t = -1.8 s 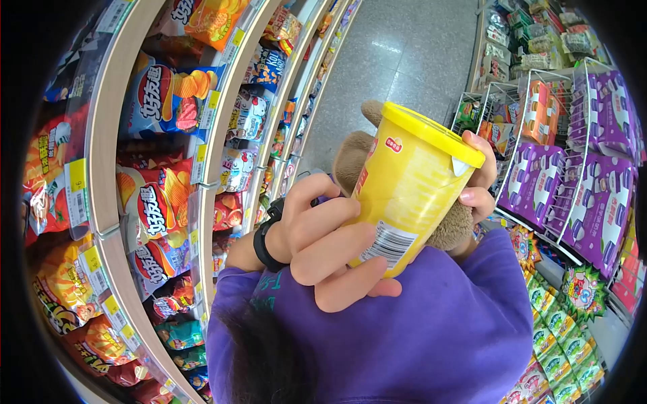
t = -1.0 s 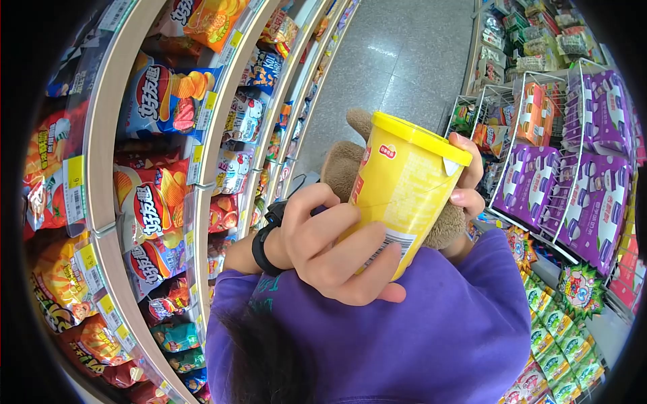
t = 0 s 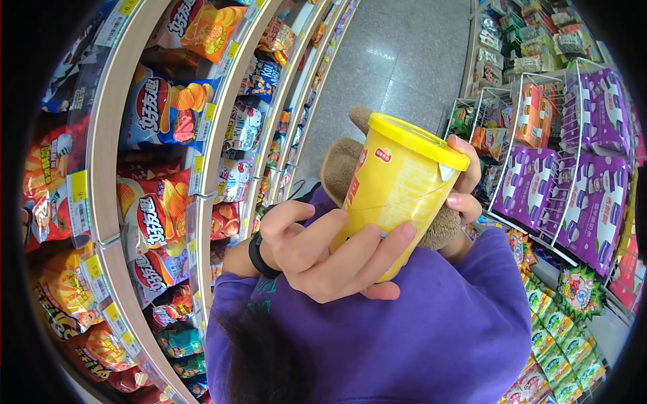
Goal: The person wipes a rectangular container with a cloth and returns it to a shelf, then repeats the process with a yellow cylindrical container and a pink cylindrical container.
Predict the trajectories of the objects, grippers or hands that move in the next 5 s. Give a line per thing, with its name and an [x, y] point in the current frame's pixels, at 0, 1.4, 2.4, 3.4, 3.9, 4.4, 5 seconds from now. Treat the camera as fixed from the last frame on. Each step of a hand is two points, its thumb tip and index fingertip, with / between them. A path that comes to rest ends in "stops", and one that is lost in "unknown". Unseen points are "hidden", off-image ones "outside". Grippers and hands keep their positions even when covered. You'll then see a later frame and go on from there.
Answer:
yellow cylindrical chip can: [398, 195] [366, 185] [364, 189] [374, 194] [378, 195] [373, 191] [360, 190]
brown cloth: [441, 227] [417, 208] [423, 211] [432, 216] [437, 217] [433, 218] [426, 204]
left hand: [402, 296]/[403, 233] [365, 221]/[383, 154] [369, 242]/[339, 128] [379, 240]/[369, 138] [369, 222]/[354, 155] [373, 245]/[337, 140] [374, 230]/[312, 126]
right hand: [402, 260]/[455, 190] [392, 239]/[409, 193] [383, 236]/[402, 169] [403, 199]/[411, 177] [404, 205]/[415, 177] [392, 207]/[402, 171] [400, 258]/[407, 162]

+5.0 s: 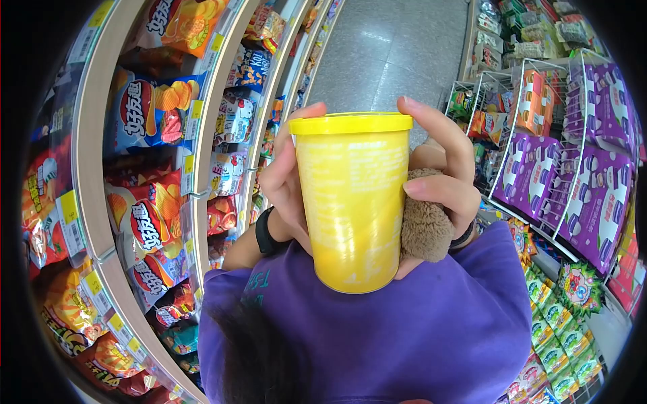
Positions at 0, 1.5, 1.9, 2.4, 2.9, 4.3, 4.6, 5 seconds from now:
yellow cylindrical chip can: [353, 202] [384, 195] [391, 198] [388, 202] [389, 214] [253, 366] [272, 386] [290, 393]
brown cloth: [426, 220] [441, 206] [444, 212] [440, 213] [437, 222] [259, 361] [270, 381] [285, 391]
left hand: [369, 237]/[296, 131] [380, 242]/[364, 137] [387, 242]/[388, 149] [383, 241]/[393, 159] [387, 259]/[400, 182] [281, 373]/[234, 376] [292, 390]/[263, 395] [307, 395]/[291, 403]
right hand: [395, 274]/[405, 173] [388, 235]/[443, 161] [404, 252]/[447, 164] [400, 253]/[446, 156] [395, 253]/[444, 164] [290, 359]/[217, 355] [300, 375]/[240, 382] [311, 382]/[261, 396]

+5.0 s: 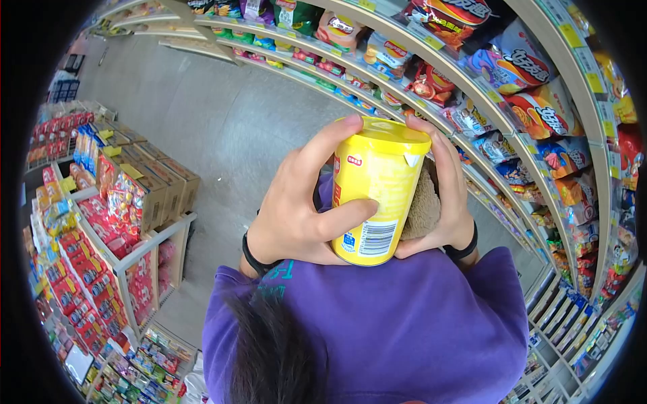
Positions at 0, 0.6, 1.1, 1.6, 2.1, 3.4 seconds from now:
yellow cylindrical chip can: [375, 192] [371, 194] [376, 185] [376, 147] [338, 136] [441, 151]
brown cloth: [424, 204] [419, 207] [424, 199] [418, 176] [407, 144] [489, 185]
left hand: [374, 238]/[375, 205] [373, 238]/[370, 208] [382, 229]/[366, 174] [369, 231]/[356, 99] [361, 157]/[318, 93] [445, 176]/[445, 111]
right hand: [391, 240]/[425, 130] [387, 246]/[417, 134] [388, 236]/[425, 124] [384, 207]/[425, 107] [415, 126]/[428, 84] [486, 178]/[482, 157]

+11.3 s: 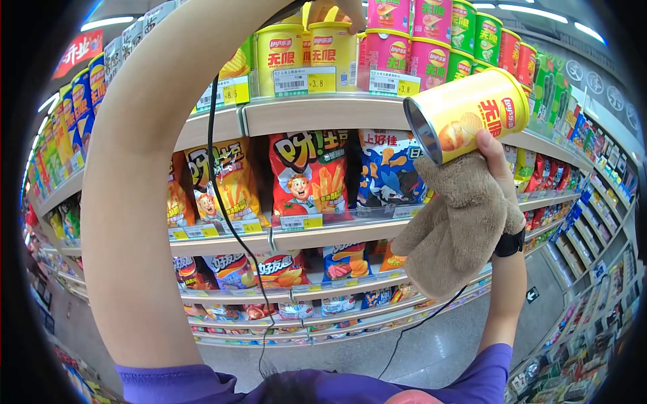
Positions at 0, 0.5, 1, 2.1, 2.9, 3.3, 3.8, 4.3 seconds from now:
brown cloth: hidden hidden hidden [180, 360] [119, 392] [105, 388] [83, 358] [84, 326]
yellow cylindrical chip can: hidden hidden hidden [171, 351] [111, 391] [103, 394] [82, 369] [76, 335]

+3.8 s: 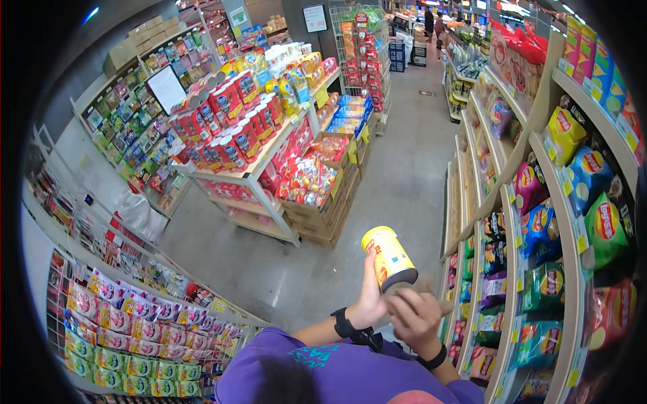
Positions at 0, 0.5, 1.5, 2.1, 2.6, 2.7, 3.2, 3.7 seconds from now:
brown cloth: [412, 296] [470, 266] [499, 180] [505, 256] [432, 373] outside outside outside
yellow cylindrical chip can: [389, 259] [446, 221] [490, 184] [497, 252] [455, 366] [451, 386] outside hidden
left hand: [370, 252]/[401, 256] [441, 216]/[448, 215] [479, 193]/[499, 175] [484, 255]/[518, 249] [442, 356]/[477, 372] [433, 376]/[466, 391] outside unknown
right hand: [400, 311]/[400, 297] [478, 258]/[478, 243] [496, 184]/[500, 173] [502, 259]/[514, 251] [426, 380]/[443, 377] outside outside unknown

